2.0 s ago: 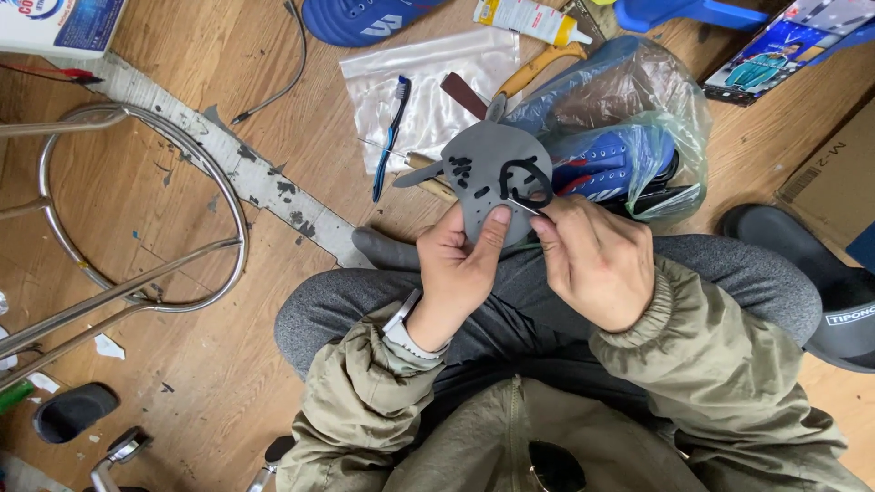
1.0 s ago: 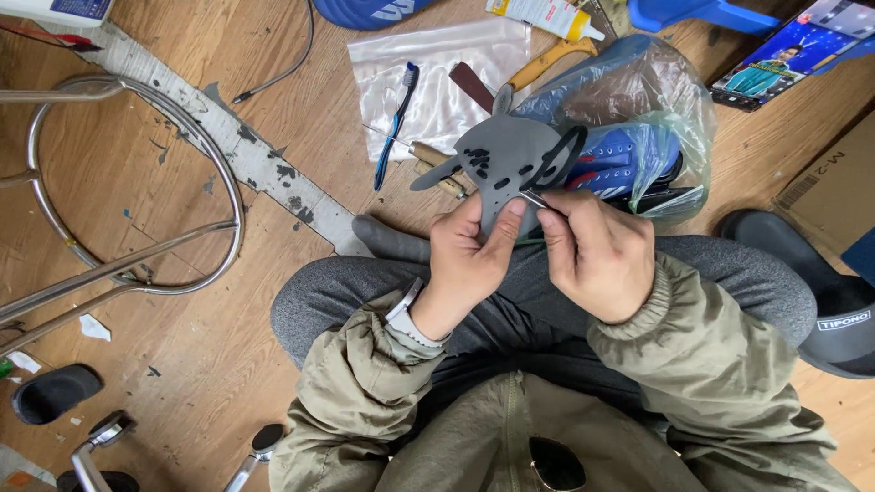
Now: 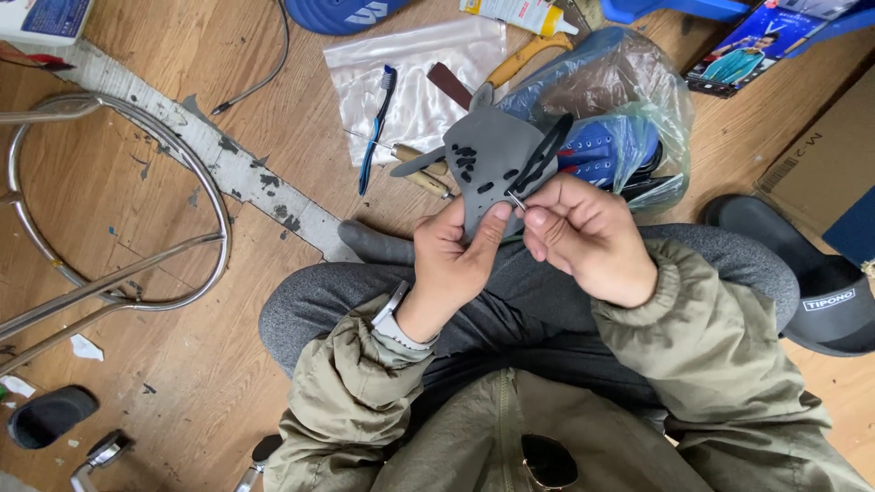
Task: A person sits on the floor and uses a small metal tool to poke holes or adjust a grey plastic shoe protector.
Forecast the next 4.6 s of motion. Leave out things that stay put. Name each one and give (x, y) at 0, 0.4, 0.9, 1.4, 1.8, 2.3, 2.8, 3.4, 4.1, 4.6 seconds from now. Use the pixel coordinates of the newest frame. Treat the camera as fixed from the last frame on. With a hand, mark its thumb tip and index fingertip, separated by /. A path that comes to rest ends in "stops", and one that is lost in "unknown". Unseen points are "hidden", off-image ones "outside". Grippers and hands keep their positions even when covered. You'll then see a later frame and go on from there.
grey plastic shoe protector with black lace: (494, 159) (490, 167) (494, 167) (500, 169) (503, 168) (493, 169) (494, 174) (496, 181) (499, 200) (522, 219)
small thin metal tool: (518, 201) (519, 200) (521, 201) (527, 204) (524, 204) (532, 195) (544, 208) (777, 93) hidden hidden
left hand: (501, 209)/(506, 207) (501, 211)/(504, 212) (503, 211)/(506, 213) (505, 216)/(510, 212) (508, 216)/(513, 212) (505, 215)/(508, 207) (498, 210)/(500, 198) (494, 212)/(499, 201) (499, 217)/(499, 212) (451, 202)/(455, 188)
right hand: (533, 206)/(522, 215) (528, 202)/(526, 198) (528, 203)/(528, 198) (535, 209)/(536, 204) (540, 207)/(532, 220) (542, 201)/(532, 215) (555, 213)/(543, 230) (778, 111)/(773, 85) (597, 172)/(597, 127) (535, 192)/(536, 188)

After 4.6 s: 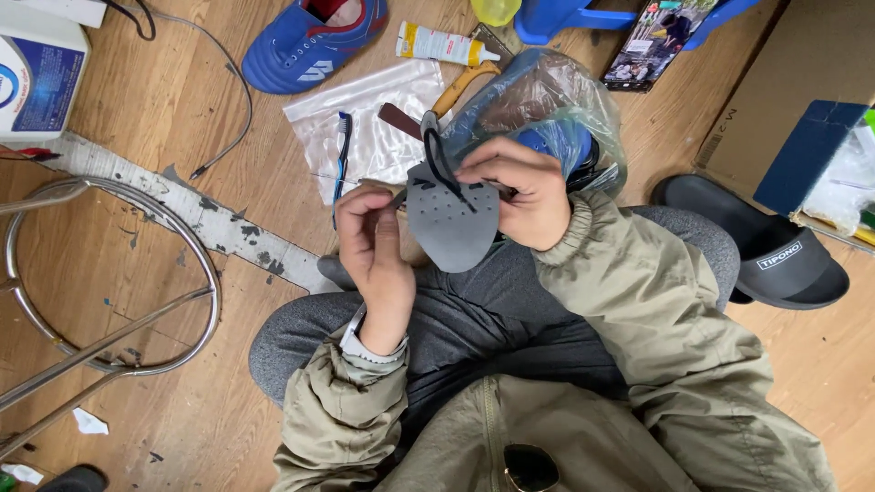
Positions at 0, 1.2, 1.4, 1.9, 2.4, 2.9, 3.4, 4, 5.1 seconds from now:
grey plastic shoe protector with black lace: (450, 213) (449, 227) (451, 230) (431, 210) (422, 210) (410, 202) (406, 200) (417, 200) (417, 202)
small thin metal tool: hidden hidden hidden hidden (487, 187) (440, 208) (442, 194) (439, 192) (433, 194)
left hand: (388, 209)/(387, 196) (461, 227)/(435, 238) (448, 207)/(419, 200) (434, 221)/(439, 214) (431, 210)/(428, 199) (420, 210)/(411, 198) (420, 211)/(415, 204) (422, 209)/(422, 206) (425, 212)/(423, 208)
right hand: (456, 188)/(455, 183) (466, 192)/(458, 228) (459, 197)/(461, 216) (452, 220)/(453, 184) (463, 190)/(480, 155) (453, 210)/(439, 201) (460, 196)/(445, 187) stops

